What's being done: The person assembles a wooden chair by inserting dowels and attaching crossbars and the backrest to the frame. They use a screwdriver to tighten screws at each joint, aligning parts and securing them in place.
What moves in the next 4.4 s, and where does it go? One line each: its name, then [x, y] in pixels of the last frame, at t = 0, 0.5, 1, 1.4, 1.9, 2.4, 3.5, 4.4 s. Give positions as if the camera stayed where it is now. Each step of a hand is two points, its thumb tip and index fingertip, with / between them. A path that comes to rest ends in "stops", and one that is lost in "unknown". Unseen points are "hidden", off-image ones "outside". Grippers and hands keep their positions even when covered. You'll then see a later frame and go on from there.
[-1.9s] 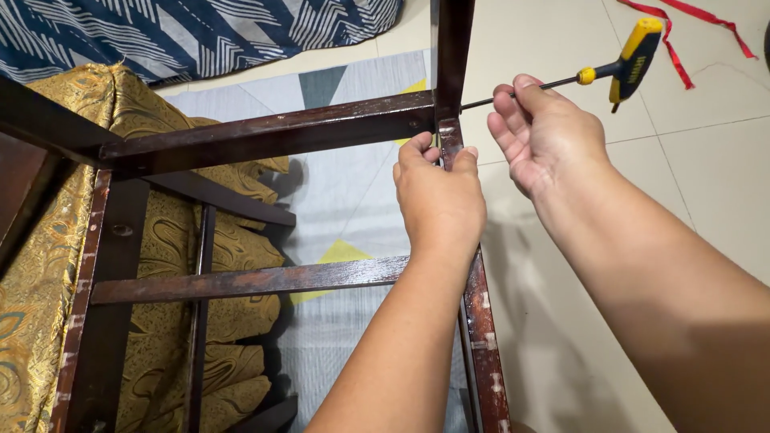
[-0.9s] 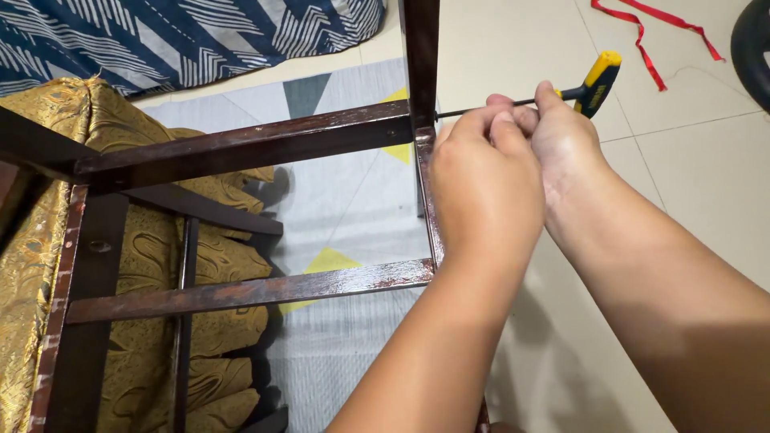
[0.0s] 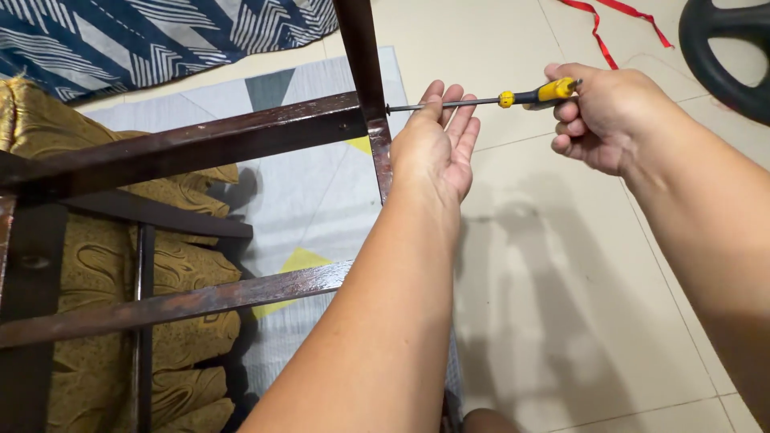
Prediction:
yellow and black T-handle hex key: [508, 99] [500, 88] [509, 87] [517, 96] [507, 88] [504, 95] [504, 83] [499, 99]
left hand: [432, 98]/[445, 87] [424, 95]/[435, 95] [428, 79]/[447, 105] [443, 88]/[458, 86] [432, 82]/[446, 100] [436, 99]/[446, 102] [429, 88]/[441, 82] [427, 92]/[436, 99]
right hand: [554, 75]/[544, 87] [565, 73]/[541, 41] [577, 105]/[552, 51] [579, 74]/[566, 68] [560, 101]/[546, 67] [573, 84]/[547, 58] [569, 61]/[537, 57] [535, 89]/[528, 91]

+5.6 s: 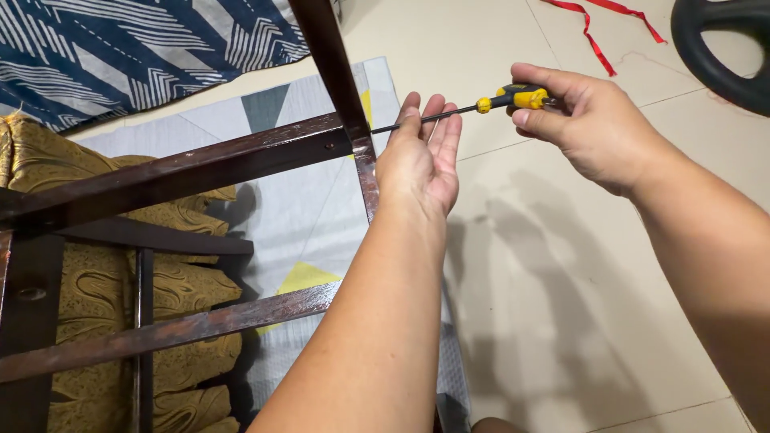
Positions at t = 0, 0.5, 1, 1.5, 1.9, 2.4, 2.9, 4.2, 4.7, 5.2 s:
yellow and black T-handle hex key: [484, 105] [485, 95] [480, 95] [480, 93] [480, 93] [479, 97] [480, 109] [332, 188] outside outside
dark wooden chair frame: [192, 327] [192, 327] [192, 327] [192, 327] [192, 327] [192, 327] [192, 327] [192, 327] [221, 308] [185, 311]
left hand: [406, 110]/[420, 95] [404, 107]/[419, 91] [402, 105]/[415, 87] [406, 105]/[418, 90] [405, 106]/[417, 91] [405, 105]/[417, 92] [415, 113]/[424, 100] [344, 318]/[312, 269] outside outside
right hand: [516, 117]/[513, 70] [519, 109]/[512, 62] [521, 87]/[511, 62] [527, 78]/[514, 46] [515, 61]/[509, 88] [514, 55]/[514, 113] [532, 98]/[515, 108] [370, 183]/[357, 188] outside outside

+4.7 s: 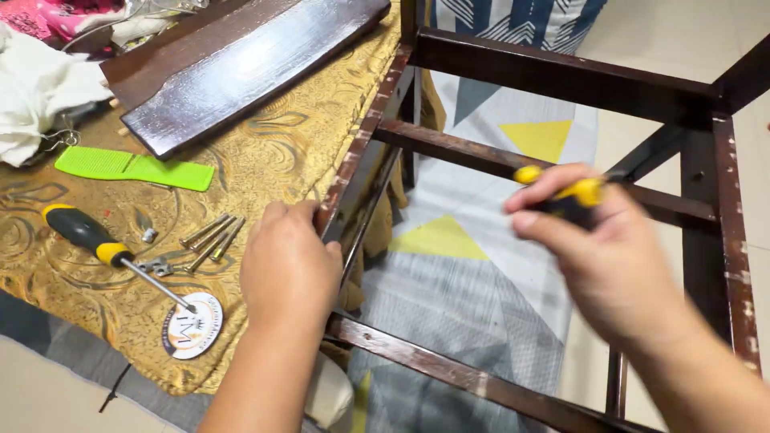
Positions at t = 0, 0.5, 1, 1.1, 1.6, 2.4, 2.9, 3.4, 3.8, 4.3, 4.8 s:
yellow and black T-handle hex key: [532, 177] [370, 257] [420, 202] [484, 164] [754, 262] outside outside outside outside outside [491, 217]
dark wooden chair frame: [535, 172] [514, 158] [516, 154] [523, 150] [517, 173] [576, 172] [559, 158] [577, 151] [574, 154] [573, 170] [582, 182]
left hand: [332, 243]/[313, 204] [324, 243]/[311, 221] [340, 222]/[317, 194] [348, 218]/[325, 186] [339, 211]/[323, 168] [387, 234]/[372, 196] [408, 110]/[403, 150] [430, 135]/[436, 174] [422, 135]/[438, 174] [415, 147]/[429, 186] [434, 198]/[456, 198]
right hand: [521, 219]/[533, 195] [360, 343]/[372, 286] [394, 269]/[421, 239] [451, 222]/[467, 209] [667, 290]/[729, 269] [761, 273]/outside outside outside outside outside [449, 279]/[462, 261]

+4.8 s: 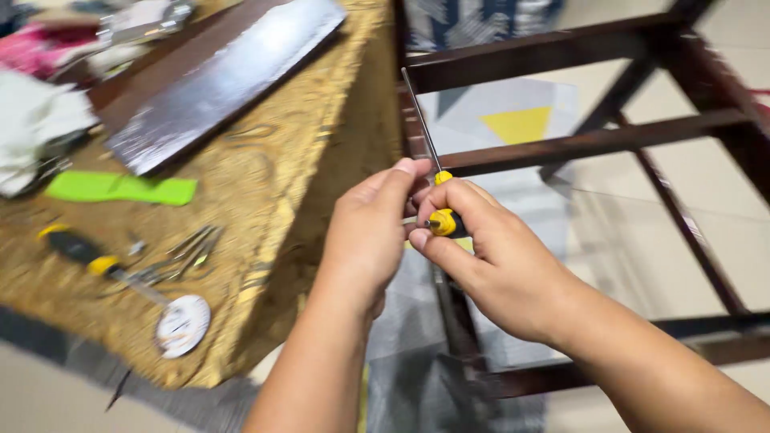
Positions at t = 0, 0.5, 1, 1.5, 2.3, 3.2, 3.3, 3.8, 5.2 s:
yellow and black T-handle hex key: [443, 179] [271, 185] [268, 142] [255, 148] [263, 132] [252, 157] stops
curved dark wooden backrest panel: [229, 87] [229, 87] [229, 87] [219, 86] [122, 98] [239, 53] [367, 36] [598, 9] outside
left hand: [403, 177]/[425, 177] [259, 227]/[223, 202] [270, 245]/[251, 221] [151, 137]/[167, 149] [45, 144]/[69, 146] [98, 156]/[97, 100] [212, 132]/[205, 70] [446, 80]/[429, 55] outside
right hand: [418, 242]/[429, 227] [279, 238]/[277, 209] [292, 189]/[281, 162] [265, 203]/[262, 174] [277, 183]/[269, 152] outside outside outside outside

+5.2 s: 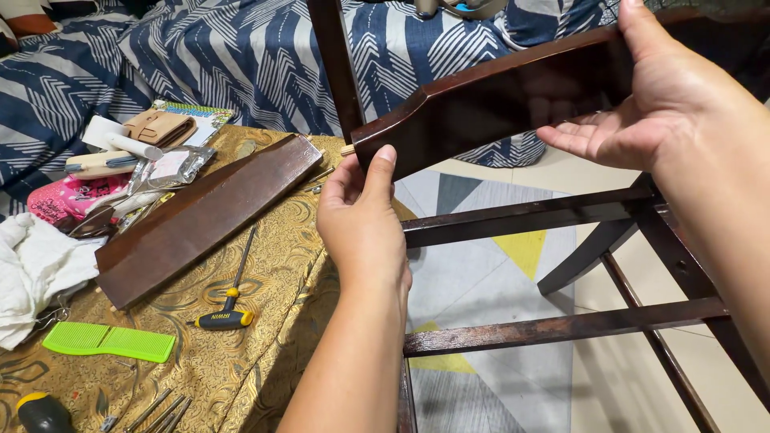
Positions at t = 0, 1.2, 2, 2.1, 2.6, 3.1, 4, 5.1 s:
dark wooden chair frame: [565, 327] [565, 327] [547, 334] [547, 336] [545, 337] [537, 334] [529, 320] [533, 319]
curved dark wooden backrest panel: [559, 87] [560, 81] [559, 85] [558, 85] [554, 80] [539, 62] [545, 72] [543, 78]
left hand: [386, 152]/[372, 153] [384, 146]/[372, 135] [341, 98]/[360, 95] [334, 81]/[378, 92] [351, 86]/[391, 91] [333, 78]/[359, 106] [312, 63]/[363, 104] [318, 70]/[364, 108]
right hand: outside/[568, 62] [561, 18]/[536, 80] [549, 32]/[531, 69] [549, 28]/[530, 78] [555, 13]/[530, 79] outside/[517, 65] [563, 3]/[549, 84] [560, 12]/[538, 75]

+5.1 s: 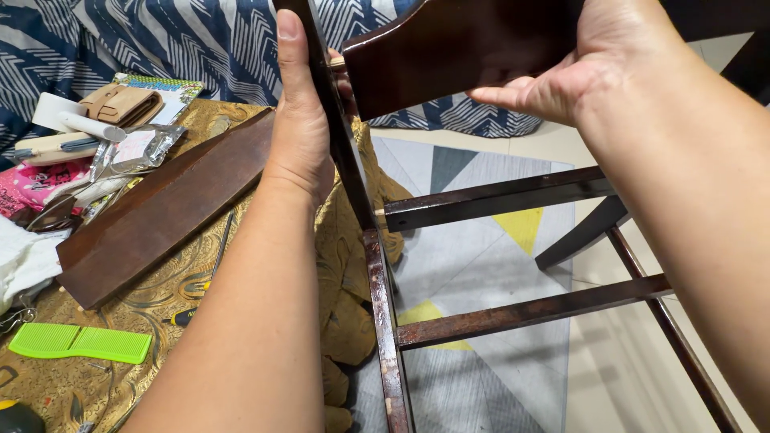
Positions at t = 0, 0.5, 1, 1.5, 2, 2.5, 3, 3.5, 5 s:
curved dark wooden backrest panel: [547, 34] [548, 34] [555, 21] [562, 25] [562, 21] [557, 25] [544, 20] [561, 1] [579, 0]
left hand: [281, 24]/[343, 72] [285, 24]/[346, 75] [283, 22]/[341, 74] [283, 24]/[340, 74] [284, 31]/[346, 77] [283, 34]/[350, 77] [370, 60]/[354, 57] [365, 50]/[351, 46] [381, 45]/[346, 41]
right hand: outside/[542, 30] outside/[542, 31] outside/[540, 11] outside outside outside outside [694, 0]/[675, 41] [739, 70]/outside

